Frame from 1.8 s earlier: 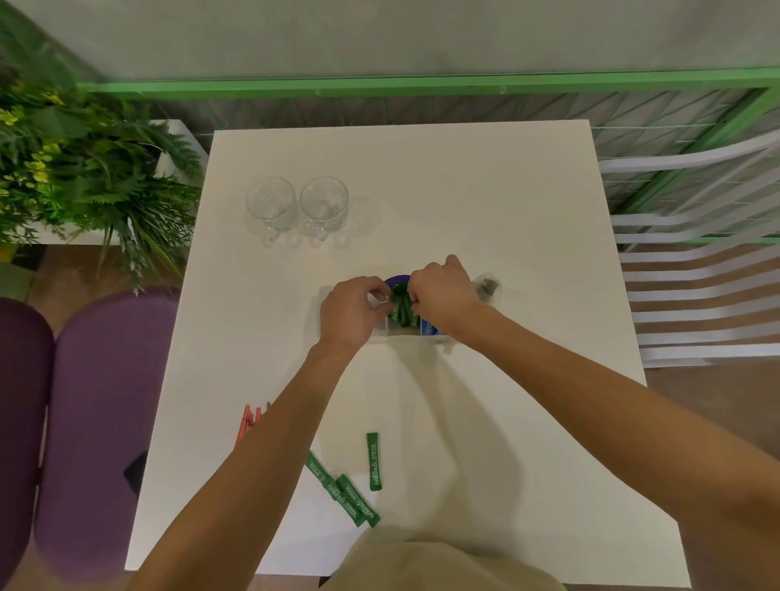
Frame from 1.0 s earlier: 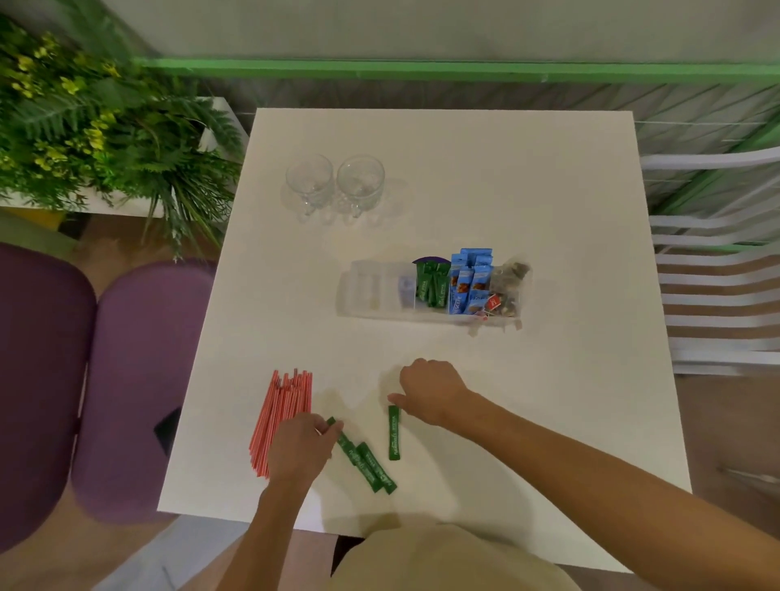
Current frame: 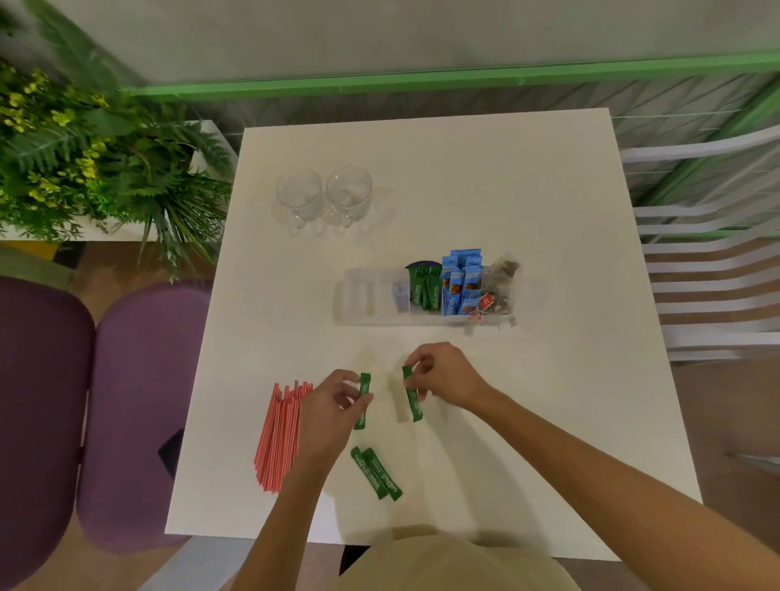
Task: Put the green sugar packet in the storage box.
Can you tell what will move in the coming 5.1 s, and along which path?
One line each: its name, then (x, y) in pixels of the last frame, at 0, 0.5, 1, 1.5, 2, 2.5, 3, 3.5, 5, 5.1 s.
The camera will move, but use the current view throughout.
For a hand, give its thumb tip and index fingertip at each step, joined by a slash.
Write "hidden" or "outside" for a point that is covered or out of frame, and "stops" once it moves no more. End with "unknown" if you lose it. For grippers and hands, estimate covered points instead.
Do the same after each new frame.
green sugar packet: (412, 394) (434, 291) (434, 293) (432, 294) (431, 291) hidden hidden hidden hidden hidden
green sugar packet: (363, 401) (405, 308) (418, 282) (417, 288) hidden hidden hidden hidden hidden hidden
green sugar packet: (368, 473) (368, 473) (368, 473) (368, 473) (368, 473) (368, 473) (370, 482) (364, 482) (411, 309) (416, 298)
green sugar packet: (383, 474) (383, 474) (383, 474) (383, 474) (383, 474) (383, 474) (377, 464) (404, 427) (433, 294) (434, 292)
left hand: (370, 397)/(362, 386) (398, 300)/(400, 301) (409, 279)/(411, 276) (414, 292)/(415, 289) (402, 295)/(403, 292) (362, 431)/(360, 442) (363, 469)/(356, 457) (362, 466)/(357, 461) (407, 303)/(406, 303) (409, 291)/(408, 290)
right hand: (410, 386)/(409, 375) (432, 283)/(433, 284) (436, 290)/(427, 293) (435, 284)/(431, 286) (430, 270)/(429, 274) (398, 413)/(413, 422) (373, 456)/(380, 447) (406, 424)/(406, 423) (433, 279)/(429, 277) (439, 273)/(436, 277)

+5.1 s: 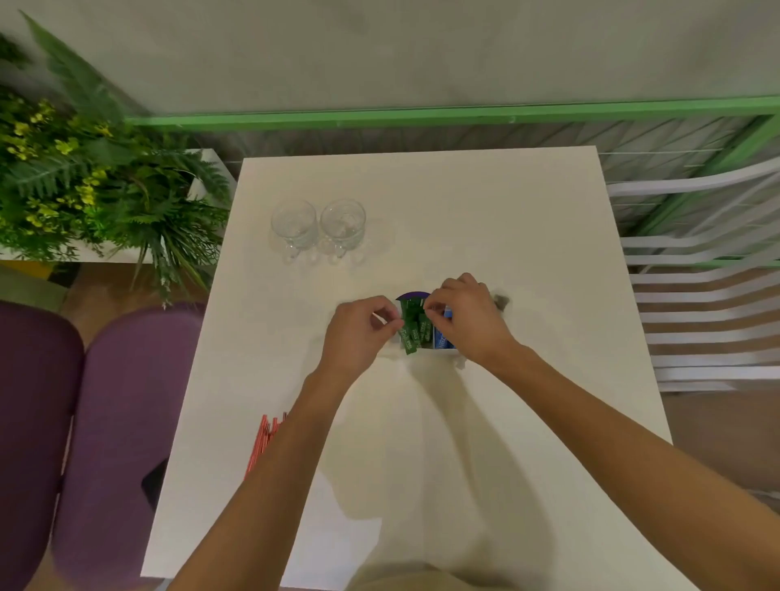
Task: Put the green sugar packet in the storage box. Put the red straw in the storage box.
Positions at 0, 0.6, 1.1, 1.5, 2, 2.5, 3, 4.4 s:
bunch of red straws: hidden hidden hidden hidden hidden hidden (257, 480) (306, 448)
left hand: (400, 325)/(398, 325) (403, 308)/(403, 309) (405, 330)/(404, 328) (369, 339)/(371, 333) (260, 449)/(262, 448) (282, 468)/(265, 463) (266, 475)/(262, 479) (280, 463)/(290, 478)
right hand: (430, 308)/(427, 311) (477, 387)/(470, 389) (487, 409)/(490, 422) (487, 410)/(489, 422) (422, 459)/(426, 473) (365, 488)/(360, 503) (319, 493)/(315, 504) (314, 419)/(296, 435)

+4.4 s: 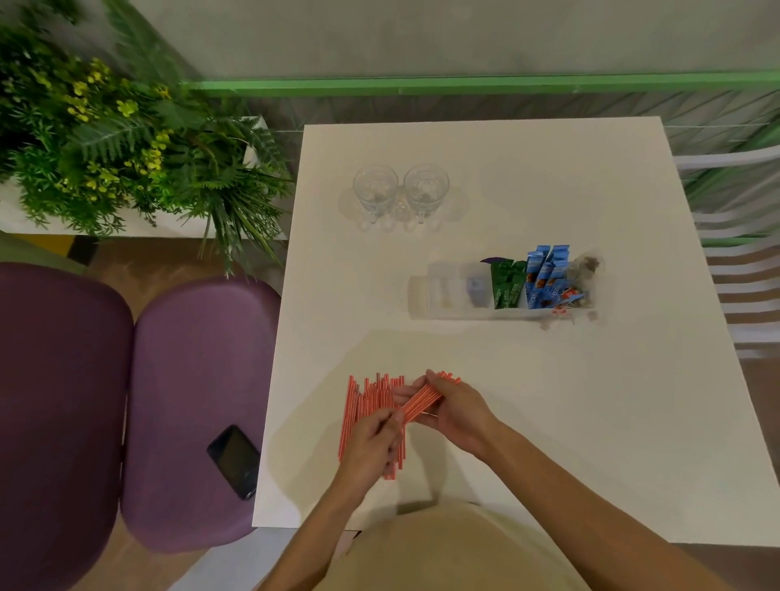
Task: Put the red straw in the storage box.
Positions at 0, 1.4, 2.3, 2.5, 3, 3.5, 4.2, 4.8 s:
bunch of red straws: (422, 400) (438, 440) (420, 446) (424, 441) (428, 419) (428, 398) (459, 326) (485, 263)
left hand: (399, 414)/(408, 428) (371, 423)/(364, 431) (392, 416)/(396, 431) (414, 422)/(416, 432) (440, 422)/(430, 422) (424, 396)/(422, 399) (469, 333)/(460, 344) (477, 281)/(472, 283)
right hand: (425, 374)/(412, 387) (447, 438)/(440, 436) (426, 442)/(419, 442) (423, 440)/(417, 438) (424, 394)/(421, 417) (438, 385)/(433, 389) (459, 323)/(460, 322) (499, 242)/(496, 241)

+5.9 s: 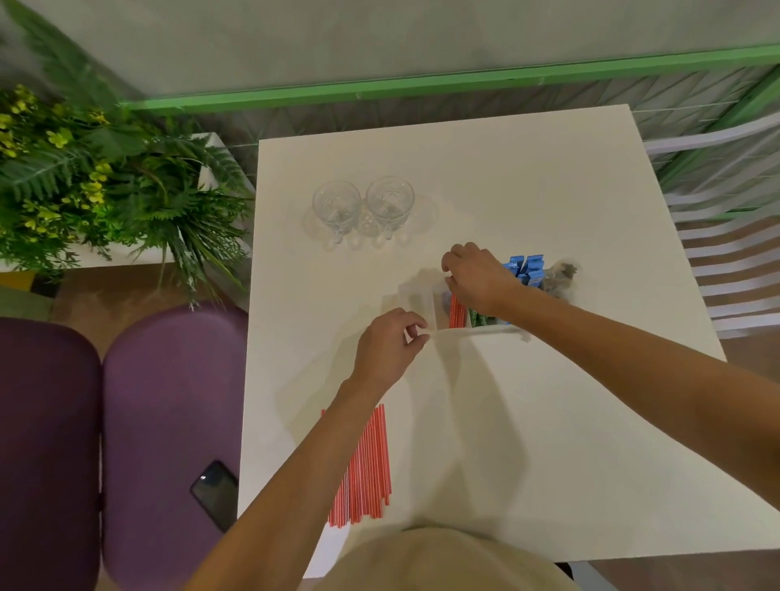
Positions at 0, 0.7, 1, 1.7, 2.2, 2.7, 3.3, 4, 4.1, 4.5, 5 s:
bunch of red straws: hidden hidden hidden (355, 469) (354, 461) (364, 462) (397, 487) (387, 471) (388, 469) (387, 467) (396, 460)
left hand: (424, 336)/(425, 330) (365, 456)/(359, 461) (374, 462)/(353, 467) (368, 464)/(364, 473) (360, 461)/(358, 473) (362, 461)/(376, 467) (391, 483)/(395, 500) (391, 472)/(393, 453) (388, 470)/(389, 454) (384, 464)/(386, 448) (390, 452)/(395, 447)
right hand: (450, 273)/(450, 268) (415, 383)/(408, 388) (403, 460)/(399, 456) (410, 458)/(403, 458) (409, 455)/(402, 459) (392, 425)/(389, 431) (404, 462)/(402, 463) (401, 458)/(397, 458) (401, 465)/(396, 456) (408, 459)/(399, 451) (415, 449)/(408, 443)

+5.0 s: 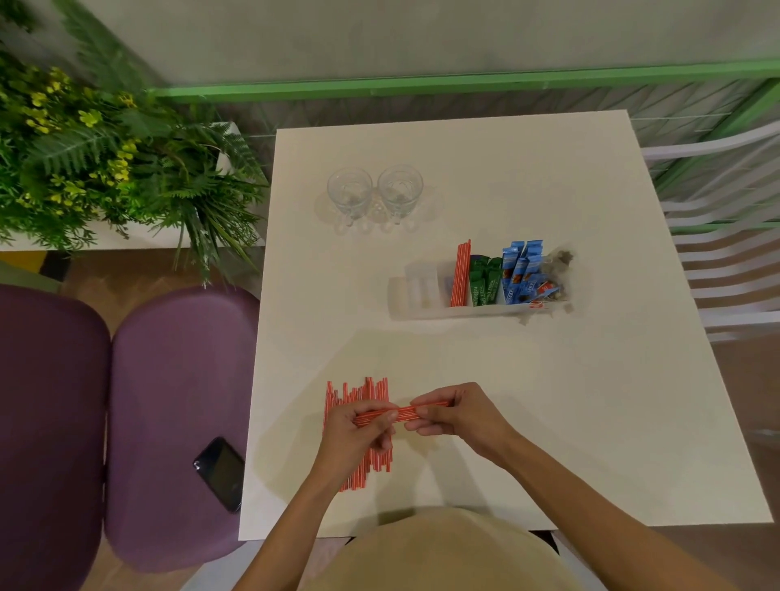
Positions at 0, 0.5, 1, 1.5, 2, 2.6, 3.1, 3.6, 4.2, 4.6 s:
bunch of red straws: (401, 414) (464, 285) (453, 288) (451, 281) (442, 274) stops
bunch of red straws: hidden hidden hidden hidden hidden (342, 428) (341, 430) (384, 437) (393, 424) (404, 412)
left hand: (394, 413)/(399, 410) (381, 397)/(388, 395) (373, 417)/(380, 414) (364, 421)/(363, 427) (362, 433)/(332, 407) (352, 430)/(344, 418) (343, 426)/(357, 429) (389, 440)/(393, 451) (388, 428)/(392, 426) (392, 407)/(400, 412)
right hand: (418, 411)/(411, 407) (484, 278)/(482, 276) (463, 284)/(458, 280) (461, 259)/(459, 247) (433, 306)/(431, 305) (430, 424)/(432, 437) (407, 423)/(405, 436) (387, 414)/(387, 422) (415, 411)/(410, 415) (418, 404)/(411, 407)

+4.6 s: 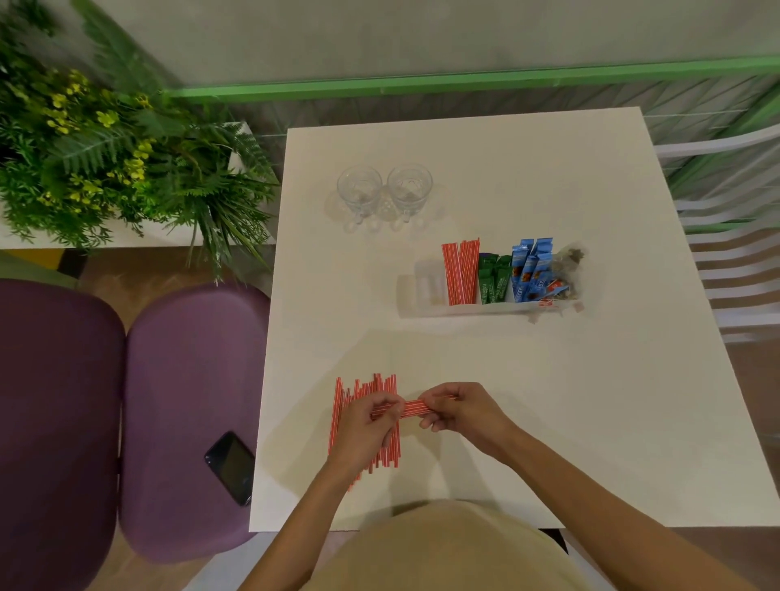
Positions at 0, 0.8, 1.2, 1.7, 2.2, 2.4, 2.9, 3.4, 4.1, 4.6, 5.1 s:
bunch of red straws: (412, 408) (465, 279) (460, 279) (462, 275) (462, 275) (462, 275) (462, 275) (462, 275) (462, 275) hidden hidden
red straw: hidden hidden hidden hidden hidden (380, 420) (383, 416) (404, 426) (407, 410) (436, 296) (437, 282)
left hand: (400, 403)/(408, 408) (370, 411)/(376, 412) (368, 416)/(373, 417) (384, 417)/(370, 432) (381, 419)/(377, 421) (383, 421)/(380, 422) (384, 428)/(376, 443) (391, 444)/(393, 458) (411, 416)/(411, 435) (372, 418)/(373, 417) (359, 416)/(330, 392)
right hand: (426, 400)/(419, 404) (478, 256)/(475, 264) (464, 273)/(461, 276) (461, 266)/(456, 260) (429, 415)/(427, 421) (428, 430)/(428, 437) (410, 408)/(407, 415) (399, 400)/(399, 417) (410, 398)/(409, 397) (448, 270)/(447, 271) (437, 265)/(433, 272)

